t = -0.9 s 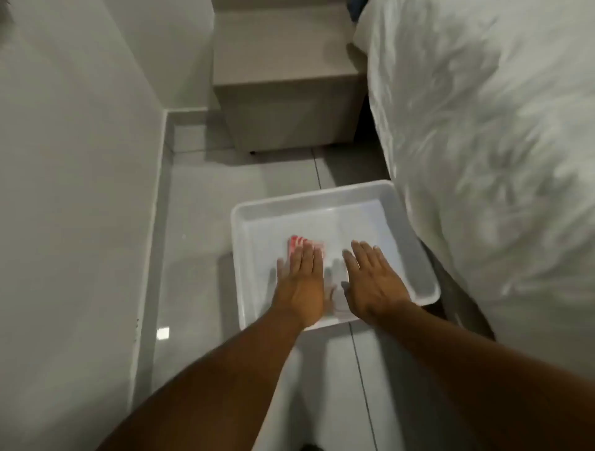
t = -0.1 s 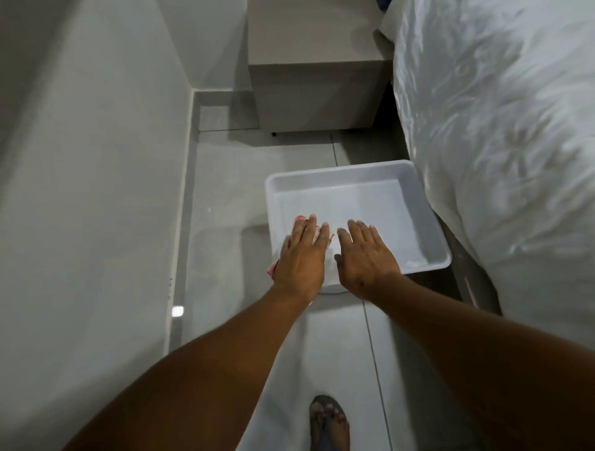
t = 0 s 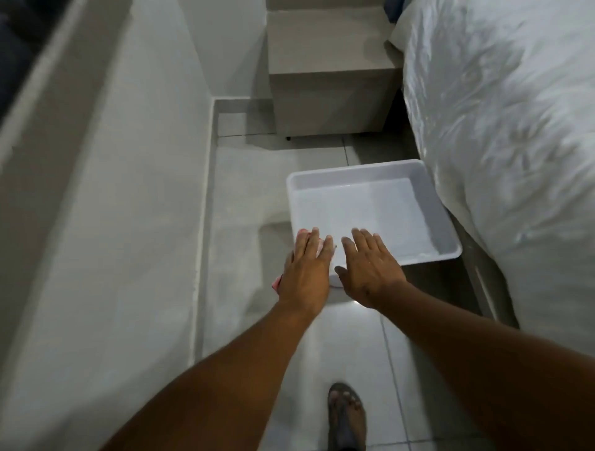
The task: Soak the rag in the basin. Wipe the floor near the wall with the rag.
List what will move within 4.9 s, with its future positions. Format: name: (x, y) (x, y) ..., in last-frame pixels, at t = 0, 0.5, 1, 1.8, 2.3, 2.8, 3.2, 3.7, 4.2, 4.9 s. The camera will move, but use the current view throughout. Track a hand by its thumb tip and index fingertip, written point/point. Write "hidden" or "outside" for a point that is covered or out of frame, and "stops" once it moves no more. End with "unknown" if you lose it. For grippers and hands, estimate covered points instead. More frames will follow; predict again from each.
red and white striped rag: (303, 247) (196, 446) (209, 435) (208, 420) (209, 400) (210, 377) (211, 368) (213, 343) (210, 313) (212, 333)
left hand: (325, 272)/(325, 229) outside/(226, 417) outside/(225, 421) (217, 437)/(219, 412) (216, 418)/(217, 394) (216, 395)/(217, 372) (218, 386)/(219, 364) (220, 362)/(218, 339) (221, 326)/(219, 300) (218, 352)/(221, 328)
right hand: (338, 262)/(346, 233) (235, 422)/(248, 382) (275, 412)/(278, 392) (254, 412)/(274, 345) (263, 375)/(273, 344) stops

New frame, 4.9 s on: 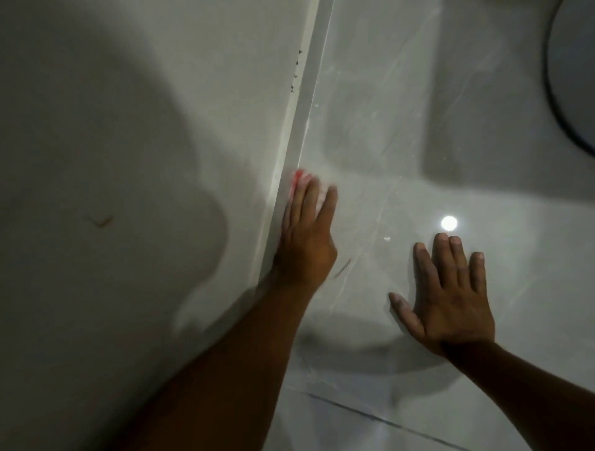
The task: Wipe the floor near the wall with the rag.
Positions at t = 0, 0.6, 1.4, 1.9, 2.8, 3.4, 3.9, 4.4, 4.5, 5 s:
red and white striped rag: (309, 191) (323, 113) (345, 98) (320, 130) (281, 316) (320, 142) (350, 71) (332, 65) (328, 94) (291, 275)
left hand: (313, 227)/(328, 186) (330, 147)/(346, 99) (336, 132)/(370, 91) (320, 166)/(334, 123) (292, 348)/(297, 317) (324, 169)/(333, 134) (343, 103)/(379, 66) (338, 101)/(352, 56) (336, 127)/(346, 87) (291, 311)/(308, 277)

